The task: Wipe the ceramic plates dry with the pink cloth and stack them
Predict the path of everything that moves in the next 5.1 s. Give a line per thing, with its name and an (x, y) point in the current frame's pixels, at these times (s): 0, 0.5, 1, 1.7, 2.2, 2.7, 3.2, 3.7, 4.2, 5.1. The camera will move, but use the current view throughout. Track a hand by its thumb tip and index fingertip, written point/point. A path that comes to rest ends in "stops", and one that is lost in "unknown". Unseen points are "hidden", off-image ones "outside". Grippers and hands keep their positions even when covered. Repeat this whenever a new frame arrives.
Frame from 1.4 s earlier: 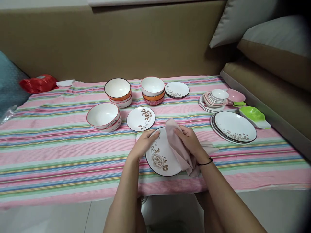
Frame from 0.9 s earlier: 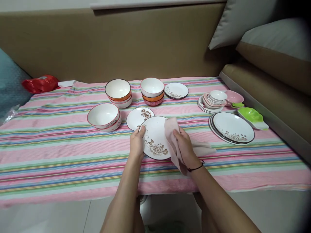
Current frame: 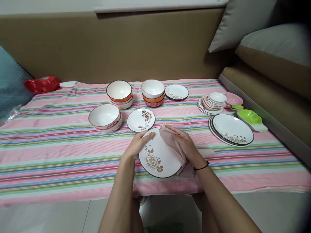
white floral ceramic plate: (159, 153) (158, 151) (157, 132) (158, 141) (155, 131) (164, 142) (153, 131) (159, 142) (161, 159) (155, 128)
pink cloth: (179, 149) (177, 146) (175, 144) (180, 143) (175, 143) (183, 148) (174, 141) (179, 146) (176, 148) (175, 147)
left hand: (156, 134)/(157, 134) (152, 132)/(153, 132) (146, 126)/(144, 125) (148, 128)/(149, 136) (142, 130)/(147, 133) (152, 126)/(154, 137) (133, 128)/(144, 130) (137, 121)/(150, 126) (157, 133)/(154, 143) (136, 125)/(143, 129)
right hand: (171, 134)/(167, 125) (173, 130)/(169, 122) (172, 132)/(175, 122) (177, 126)/(179, 136) (173, 130)/(171, 135) (179, 124)/(185, 135) (171, 127)/(168, 132) (174, 129)/(175, 135) (166, 136)/(166, 141) (171, 130)/(173, 138)

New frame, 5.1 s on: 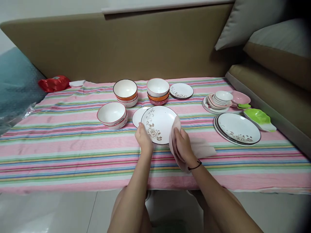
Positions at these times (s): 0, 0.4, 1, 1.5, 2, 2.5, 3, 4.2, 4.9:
white floral ceramic plate: (159, 126) (170, 140) (171, 145) (163, 131) (166, 130) (169, 149) (167, 134) (169, 144) (162, 127)
pink cloth: (179, 144) (187, 145) (186, 147) (182, 141) (186, 141) (188, 147) (186, 144) (188, 146) (173, 141)
left hand: (141, 122)/(148, 126) (159, 122)/(155, 134) (161, 125)/(159, 135) (146, 121)/(151, 124) (146, 118)/(154, 117) (161, 127)/(164, 132) (149, 120)/(156, 124) (160, 125)/(162, 134) (147, 120)/(152, 133)
right hand: (176, 127)/(177, 136) (185, 123)/(190, 133) (180, 125)/(183, 134) (178, 127)/(175, 130) (179, 128)/(178, 134) (178, 130)/(186, 137) (182, 123)/(185, 131) (181, 126)/(183, 134) (155, 150)/(149, 141)

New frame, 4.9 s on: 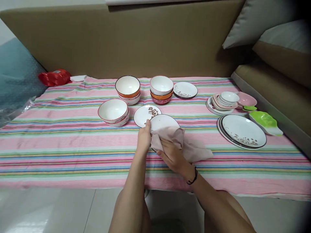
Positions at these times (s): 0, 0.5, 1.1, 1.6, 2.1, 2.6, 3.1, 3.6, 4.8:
white floral ceramic plate: (164, 127) (163, 135) (164, 139) (165, 149) stops
pink cloth: (176, 141) (182, 139) (181, 145) (183, 149) (182, 149) (179, 150) (178, 150) (180, 151) (180, 148)
left hand: (149, 119)/(154, 132) (150, 121)/(156, 130) (152, 122)/(158, 134) (157, 127)/(164, 139) (165, 142)/(163, 139) (160, 138)/(152, 138) (152, 137)/(150, 142) (152, 133)/(152, 144) (153, 134)/(151, 145)
right hand: (157, 150)/(151, 140) (166, 143)/(162, 130) (167, 143)/(164, 131) (167, 142)/(162, 133) (171, 141)/(165, 131) (168, 143)/(165, 134) (161, 155)/(156, 143) (161, 155)/(155, 143) (167, 146)/(158, 136)

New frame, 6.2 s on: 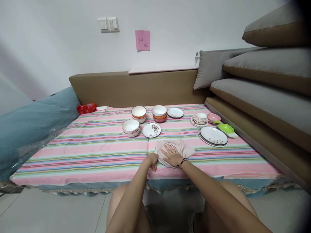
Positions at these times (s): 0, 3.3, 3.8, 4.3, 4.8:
left hand: (162, 161)/(159, 164) (155, 157)/(153, 156) (159, 155)/(161, 148) (171, 162)/(174, 152) (173, 165)/(173, 152)

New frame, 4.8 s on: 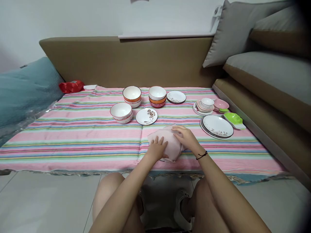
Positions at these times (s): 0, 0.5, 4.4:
pink cloth: (166, 142) (168, 142) (167, 154)
left hand: (166, 157)/(168, 143) (158, 159)/(165, 145) (144, 157)/(151, 152)
right hand: (176, 134)/(170, 131) (168, 151)/(162, 143) (163, 150)/(161, 150)

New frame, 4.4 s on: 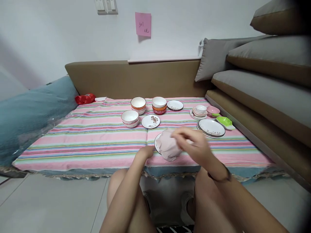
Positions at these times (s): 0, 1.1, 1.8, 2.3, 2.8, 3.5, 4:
white floral ceramic plate: (166, 144) hidden (164, 140) (168, 138) (172, 135) (166, 121) (172, 136)
pink cloth: (170, 144) (172, 141) (176, 140) (175, 139) (178, 134) (177, 137) (184, 139)
left hand: (151, 153)/(156, 150) (152, 149)/(157, 147) (160, 146)/(159, 141) (166, 141)/(164, 134) (171, 138)/(169, 130) (161, 130)/(158, 127) (164, 136)/(162, 137)
right hand: (167, 140)/(165, 141) (158, 151)/(155, 144) (168, 143)/(167, 136) (166, 142)/(166, 132) (171, 128)/(172, 124) (175, 125)/(173, 127) (176, 129)/(175, 133)

